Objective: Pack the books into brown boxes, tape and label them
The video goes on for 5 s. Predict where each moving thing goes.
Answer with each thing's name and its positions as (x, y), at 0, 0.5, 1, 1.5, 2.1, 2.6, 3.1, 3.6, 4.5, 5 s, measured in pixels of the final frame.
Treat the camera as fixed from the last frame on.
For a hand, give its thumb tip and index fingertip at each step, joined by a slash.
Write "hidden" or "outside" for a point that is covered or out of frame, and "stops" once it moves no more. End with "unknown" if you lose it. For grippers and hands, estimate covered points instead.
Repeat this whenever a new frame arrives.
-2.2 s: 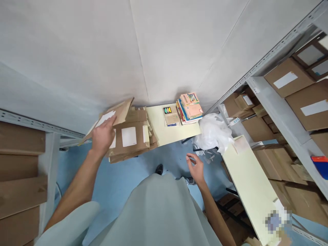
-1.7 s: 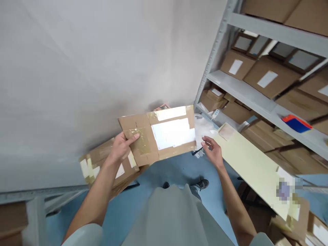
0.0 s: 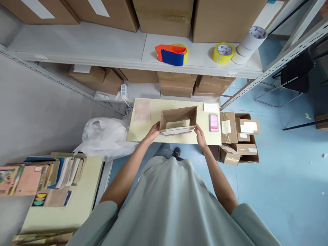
brown cardboard box with white labels: (178, 122) (175, 124) (174, 119) (173, 117) (173, 120) (174, 120) (173, 121) (174, 122) stops
left hand: (167, 125)/(166, 121) (163, 121)/(163, 121) (162, 117)/(162, 118) (159, 126)/(159, 117) (162, 123)/(156, 109) (161, 121)/(161, 117) (161, 120)/(161, 117) (160, 120)/(160, 119) (150, 90)/(152, 87) (135, 69)/(138, 65)
right hand: (195, 126)/(191, 121) (189, 125)/(189, 127) (186, 117)/(187, 121) (189, 126)/(190, 117) (185, 118)/(189, 114) (186, 118)/(186, 116) (187, 117)/(186, 117) (187, 119)/(187, 120) (171, 75)/(178, 69) (164, 62)/(177, 53)

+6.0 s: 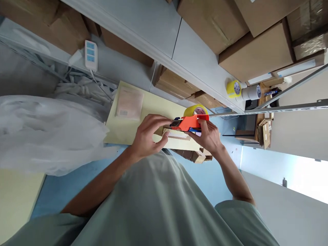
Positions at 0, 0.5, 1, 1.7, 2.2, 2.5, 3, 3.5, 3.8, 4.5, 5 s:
orange and blue tape dispenser: (190, 122) (188, 126) (184, 124) (182, 126) (179, 132) (180, 137) (185, 133) (178, 130) (177, 131) (177, 134) (184, 133)
left hand: (168, 131)/(173, 123) (168, 139)/(171, 127) (166, 135)/(167, 126) (166, 132)/(166, 126) (164, 128)/(163, 126) (167, 128)/(166, 133) (160, 123)/(158, 128) (162, 125)/(162, 128) (162, 127)/(156, 119) (167, 132)/(171, 121) (167, 131)/(170, 124)
right hand: (185, 131)/(194, 123) (184, 136)/(191, 127) (179, 134)/(187, 124) (176, 136)/(184, 125) (177, 141)/(182, 128) (177, 140)/(187, 138) (180, 134)/(195, 136) (172, 130)/(187, 132) (173, 131)/(186, 132) (173, 134)/(186, 134) (180, 133)/(192, 134)

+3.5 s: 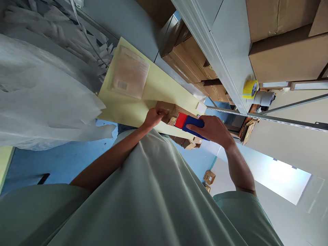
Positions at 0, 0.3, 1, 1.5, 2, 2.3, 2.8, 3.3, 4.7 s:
brown cardboard box with white labels: (173, 115) (172, 116) (175, 117) (179, 118) (184, 122) (190, 121) (192, 120) (193, 122) (199, 122)
orange and blue tape dispenser: (190, 124) (188, 125) (188, 128) (193, 128) (189, 127) (188, 125) (191, 125) (207, 134) (208, 120)
left hand: (168, 112)/(166, 114) (166, 113)/(161, 102) (172, 121)/(180, 110) (172, 120)/(177, 112) (168, 121)/(174, 111) (174, 117)/(169, 110) (174, 107)/(171, 108) (175, 106)/(173, 107) (182, 104)/(180, 98)
right hand: (185, 125)/(198, 128) (186, 126)/(198, 128) (185, 129)/(196, 130) (190, 128)/(200, 130) (187, 126)/(193, 128) (188, 125)/(190, 124) (193, 125)/(192, 123) (206, 134)/(208, 138) (206, 121)/(208, 122)

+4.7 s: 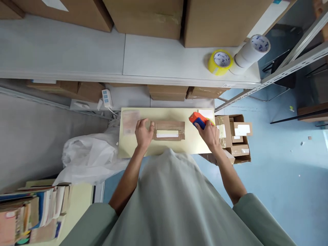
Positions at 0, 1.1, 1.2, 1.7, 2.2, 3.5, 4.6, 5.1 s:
orange and blue tape dispenser: (200, 121) (176, 63) stops
left hand: (152, 123)/(150, 120) (151, 125)/(149, 123) (154, 129)/(153, 128) (155, 131)/(155, 136) (156, 142)/(158, 141) (153, 133)/(150, 133) (142, 130)/(139, 127) (137, 125)/(126, 125)
right hand: (195, 124)/(205, 123) (186, 115)/(190, 111) (183, 126)/(187, 125) (185, 127)/(185, 129) (186, 140)/(185, 142) (188, 130)/(191, 129) (188, 131)/(191, 130) (188, 135)/(193, 135)

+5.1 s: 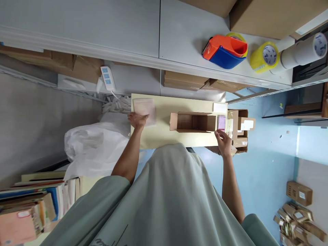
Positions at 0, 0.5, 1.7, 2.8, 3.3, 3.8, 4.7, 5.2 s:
brown cardboard box with white labels: (193, 122) (195, 123) (223, 124) (223, 124) (211, 127) (206, 127) (198, 125) (196, 126)
pink book in translucent wrap: (145, 111) hidden (225, 137) (198, 124) (195, 123) (192, 123) hidden hidden
right hand: (215, 131)/(215, 130) (216, 128)/(214, 127) (231, 135)/(221, 129) (215, 125)/(215, 122) (214, 125)/(212, 122) (203, 129)/(202, 125) (204, 125)/(201, 121) (204, 125)/(202, 125)

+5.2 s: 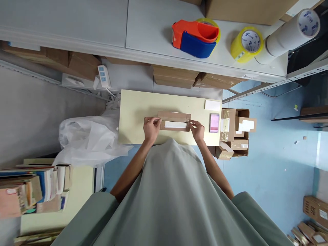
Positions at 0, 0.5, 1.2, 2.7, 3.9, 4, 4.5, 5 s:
orange and blue tape dispenser: (196, 38) (196, 38) (196, 38) (172, 108) (167, 133) (161, 132) (153, 126) (153, 125)
left hand: (160, 120)/(159, 119) (160, 120)/(160, 120) (163, 120)/(161, 121) (127, 109)/(134, 106) (144, 122)/(148, 124) (145, 122)/(149, 123) (157, 119)/(159, 122) (159, 125)/(157, 118)
right hand: (189, 122)/(188, 123) (188, 122)/(188, 122) (190, 121)/(190, 122) (168, 119)/(180, 110) (157, 137)/(180, 140) (154, 135)/(177, 138) (149, 128)/(166, 130) (149, 127)/(165, 128)

